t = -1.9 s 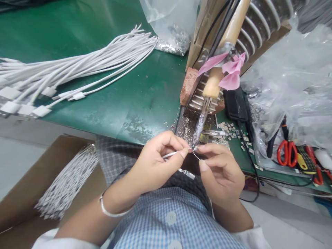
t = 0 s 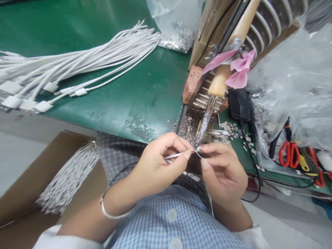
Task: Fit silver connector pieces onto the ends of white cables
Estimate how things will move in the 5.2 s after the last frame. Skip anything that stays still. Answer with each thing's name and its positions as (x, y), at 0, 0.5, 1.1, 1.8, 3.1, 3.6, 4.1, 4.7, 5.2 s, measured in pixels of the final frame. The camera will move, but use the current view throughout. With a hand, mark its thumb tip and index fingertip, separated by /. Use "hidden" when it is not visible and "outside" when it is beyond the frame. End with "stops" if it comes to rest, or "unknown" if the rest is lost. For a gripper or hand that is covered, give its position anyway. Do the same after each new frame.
white cables: (174, 156) (173, 157) (174, 156) (174, 156) (174, 157) (174, 163) (175, 168) (174, 166) (174, 158)
silver connector piece: (198, 149) (197, 150) (198, 149) (198, 149) (198, 149) (195, 156) (194, 165) (194, 163) (196, 151)
left hand: (189, 154)/(185, 158) (189, 155)/(185, 160) (189, 154)/(185, 159) (188, 154)/(187, 160) (189, 156)/(188, 163) (187, 161)/(187, 169) (186, 167)/(189, 173) (186, 166)/(186, 173) (186, 156)/(186, 162)
right hand: (203, 162)/(204, 166) (201, 164)/(202, 166) (201, 162)/(202, 163) (201, 161)/(201, 163) (200, 162)/(200, 163) (202, 168)/(202, 169) (202, 169)/(191, 164) (205, 164)/(203, 163) (199, 162)/(200, 164)

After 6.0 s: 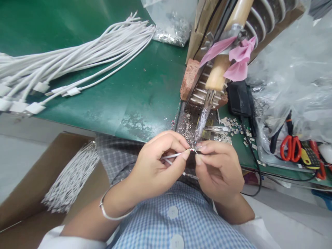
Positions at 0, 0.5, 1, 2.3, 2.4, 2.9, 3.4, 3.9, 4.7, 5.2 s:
white cables: (172, 156) (172, 159) (172, 161) (60, 191) (29, 203) (12, 200) hidden hidden hidden hidden
three white cables: hidden hidden hidden hidden hidden hidden hidden (102, 76) hidden outside
thin solder wire: (196, 152) (196, 157) (199, 160) (175, 189) (175, 187) (176, 181) (167, 186) hidden hidden hidden
left hand: (186, 153)/(186, 160) (184, 156)/(184, 163) (187, 157)/(186, 165) (56, 171)/(61, 182) (7, 182)/(16, 191) (7, 168)/outside outside (101, 86)/(95, 83) unknown
right hand: (199, 158)/(198, 163) (199, 163)/(197, 167) (202, 166)/(202, 172) (183, 189)/(181, 198) (181, 188)/(180, 196) (181, 184)/(180, 190) (172, 187)/(173, 194) (177, 184)/(177, 189) (170, 184)/(172, 186) (172, 183)/(172, 186)

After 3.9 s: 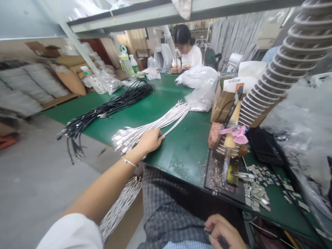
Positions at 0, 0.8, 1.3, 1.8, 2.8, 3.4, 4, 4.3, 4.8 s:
three white cables: (166, 133) (140, 99) (143, 114) (150, 125) (153, 130) (160, 170) (166, 212) (190, 222) (211, 211)
left hand: (165, 138)/(162, 136) (146, 100)/(145, 107) (150, 111)/(151, 121) (155, 120)/(156, 129) (157, 130)/(155, 140) unknown
right hand: (214, 237)/(215, 243) (207, 233)/(209, 237) (209, 232)/(209, 236) (209, 230)/(210, 236) (208, 228)/(210, 232) (157, 223)/(165, 219) (148, 232)/(167, 240) outside (243, 231)/(230, 234)

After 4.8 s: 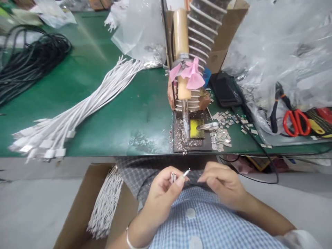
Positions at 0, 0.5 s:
left hand: (182, 177)/(185, 184) (189, 180)/(188, 187)
right hand: (208, 182)/(199, 188) (197, 186)/(191, 172)

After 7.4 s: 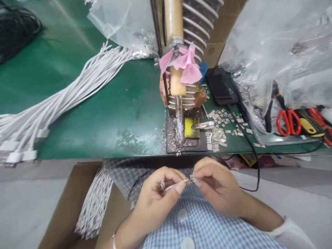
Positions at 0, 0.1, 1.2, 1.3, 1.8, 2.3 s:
three white cables: (172, 186) (169, 187) (158, 163) (158, 160) (158, 153) (157, 152)
silver connector piece: (192, 178) (188, 180) (184, 157) (183, 154) (185, 150) (185, 148)
thin solder wire: hidden hidden (186, 163) (185, 162) (188, 156) (188, 156)
left hand: (182, 182)/(182, 188) (182, 182)/(182, 190) (177, 159)/(173, 167) (176, 157)/(172, 163) (177, 152)/(173, 157) (176, 151)/(172, 156)
right hand: (198, 181)/(193, 181) (195, 182)/(190, 183) (194, 170)/(192, 175) (193, 169)/(191, 175) (194, 163)/(195, 168) (193, 162)/(193, 166)

